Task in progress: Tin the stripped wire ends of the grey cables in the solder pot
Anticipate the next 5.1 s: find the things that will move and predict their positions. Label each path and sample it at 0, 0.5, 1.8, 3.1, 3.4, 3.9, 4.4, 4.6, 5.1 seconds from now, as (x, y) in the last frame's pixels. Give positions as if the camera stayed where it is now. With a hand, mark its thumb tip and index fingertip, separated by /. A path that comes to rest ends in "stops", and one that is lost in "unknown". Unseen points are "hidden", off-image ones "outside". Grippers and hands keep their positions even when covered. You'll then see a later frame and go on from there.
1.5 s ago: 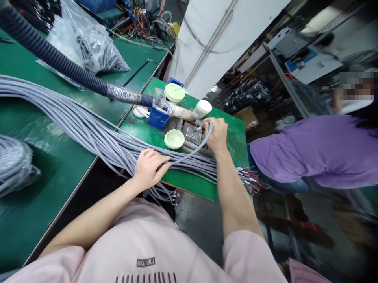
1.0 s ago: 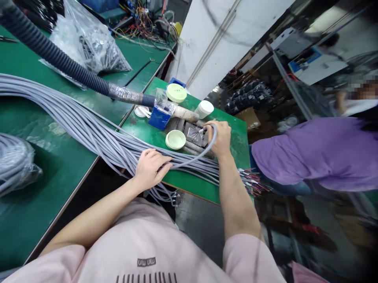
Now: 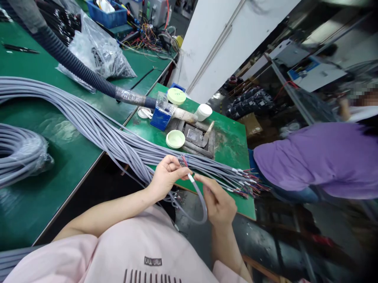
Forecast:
grey cable with stripped ends: (204, 211) (205, 210) (203, 207) (207, 170) (206, 169) (208, 168) (214, 193) (211, 196) (207, 199)
left hand: (191, 169)/(178, 166) (189, 170)/(181, 159) (190, 162)/(184, 166) (179, 160)/(180, 158) (180, 160)/(181, 158) (180, 160)/(182, 158) (183, 161)/(182, 153) (188, 162)/(187, 153) (190, 160)/(188, 155)
right hand: (204, 188)/(196, 178) (193, 179)/(192, 190) (188, 175)/(186, 184) (203, 136)/(202, 140) (200, 137)/(199, 139) (200, 134)/(199, 138) (197, 155)/(197, 139) (193, 160)/(192, 143) (187, 164)/(186, 145)

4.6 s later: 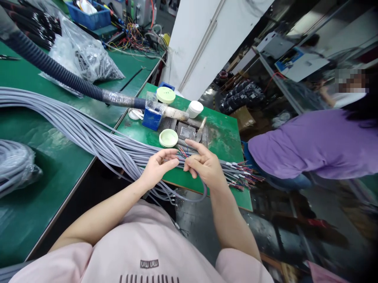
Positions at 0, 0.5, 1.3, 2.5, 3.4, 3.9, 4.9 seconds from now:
grey cable with stripped ends: (204, 193) (200, 197) (190, 193) (197, 171) (201, 162) (206, 165) (224, 197)
left hand: (180, 161)/(178, 152) (181, 159)/(179, 154) (175, 150)/(171, 154) (155, 153)/(156, 145) (156, 155)/(158, 147) stops
right hand: (184, 158)/(183, 141) (179, 163)/(177, 144) (182, 165)/(173, 154) (174, 139)/(170, 137) (188, 131)/(189, 131) (196, 131)/(192, 130) (245, 169)/(234, 163)

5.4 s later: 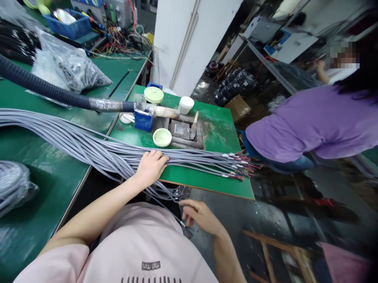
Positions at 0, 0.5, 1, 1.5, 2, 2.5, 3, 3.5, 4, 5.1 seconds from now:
grey cable with stripped ends: hidden (201, 175) (179, 203) (180, 201) (180, 202) (181, 202) (180, 202) (179, 200) (178, 199) (175, 200)
left hand: (166, 164)/(167, 160) (165, 177)/(165, 176) (177, 172)/(175, 175) (173, 163)/(169, 165) (170, 163)/(170, 170) (172, 163)/(169, 168) (167, 168)/(161, 156) (172, 161)/(170, 161) (169, 166)/(169, 165) (168, 164)/(166, 166)
right hand: (182, 208)/(177, 206) (239, 169)/(231, 163) (175, 183)/(174, 194) (176, 180)/(169, 184) (178, 180)/(171, 186) (178, 179)/(170, 185) (177, 177)/(171, 183) (174, 177)/(168, 183) (174, 175)/(168, 180) (171, 179)/(166, 185)

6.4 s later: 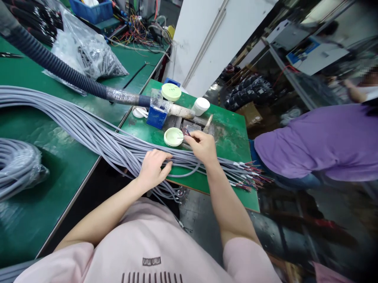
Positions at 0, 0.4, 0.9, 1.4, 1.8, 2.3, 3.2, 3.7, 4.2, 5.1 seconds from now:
grey cable with stripped ends: (194, 171) (191, 169) (199, 158) (198, 156) (198, 157) (201, 158) (198, 183) (193, 190) (184, 200) (177, 199)
left hand: (171, 163)/(173, 161) (172, 164)/(174, 161) (172, 164)/(174, 161) (172, 164)/(175, 162) (172, 164)/(174, 162) (173, 163)/(174, 161) (186, 151)/(183, 151) (190, 160)/(196, 165) (188, 178)/(191, 187) (178, 177)/(179, 176)
right hand: (185, 136)/(186, 142) (174, 134)/(177, 139) (193, 125)/(194, 131) (196, 128)/(196, 131) (195, 129)/(196, 131) (198, 129)/(199, 133) (190, 156)/(185, 151) (190, 163)/(187, 151) (186, 161)/(185, 163) (176, 159)/(180, 163)

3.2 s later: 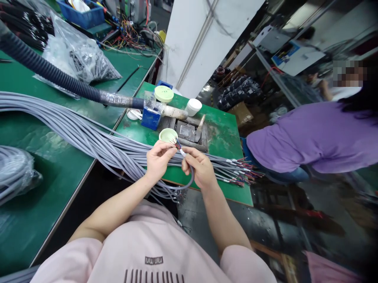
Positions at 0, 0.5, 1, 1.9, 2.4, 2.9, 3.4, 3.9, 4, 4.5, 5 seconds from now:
grey cable with stripped ends: (191, 180) (187, 187) (178, 196) (172, 196) (169, 186) (199, 153) (187, 147) (188, 144) (191, 142) (178, 133) (180, 135)
left hand: (180, 150)/(177, 150) (183, 158)/(190, 163) (182, 175)/(185, 184) (173, 175)/(174, 174) (163, 160)/(166, 162) (159, 163)/(162, 161) (149, 155)/(152, 152) (149, 154)/(151, 152) (148, 154)/(150, 150) stops
right hand: (184, 154)/(179, 150) (183, 161)/(181, 149) (179, 159)/(178, 161) (170, 158)/(174, 161) (174, 170)/(167, 164) (189, 132)/(185, 131) (176, 126)/(174, 128) (179, 123)/(176, 126) (186, 120)/(183, 122) (197, 115)/(194, 118) (196, 119)/(194, 121)

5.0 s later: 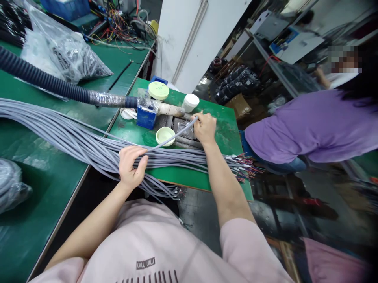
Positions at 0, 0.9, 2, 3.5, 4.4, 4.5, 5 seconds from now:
grey cable with stripped ends: (177, 134) (188, 199) (185, 211) hidden hidden hidden hidden
grey cable with stripped ends: hidden hidden hidden hidden (212, 194) (203, 192) (195, 202)
left hand: (146, 158)/(147, 152) (170, 163)/(170, 168) (174, 167)/(172, 180) unknown
right hand: (193, 116)/(191, 119) (181, 178)/(178, 171) (178, 192)/(177, 183) (187, 180)/(183, 170) (219, 182)/(207, 181) (205, 184)/(194, 186) (191, 192)/(182, 199)

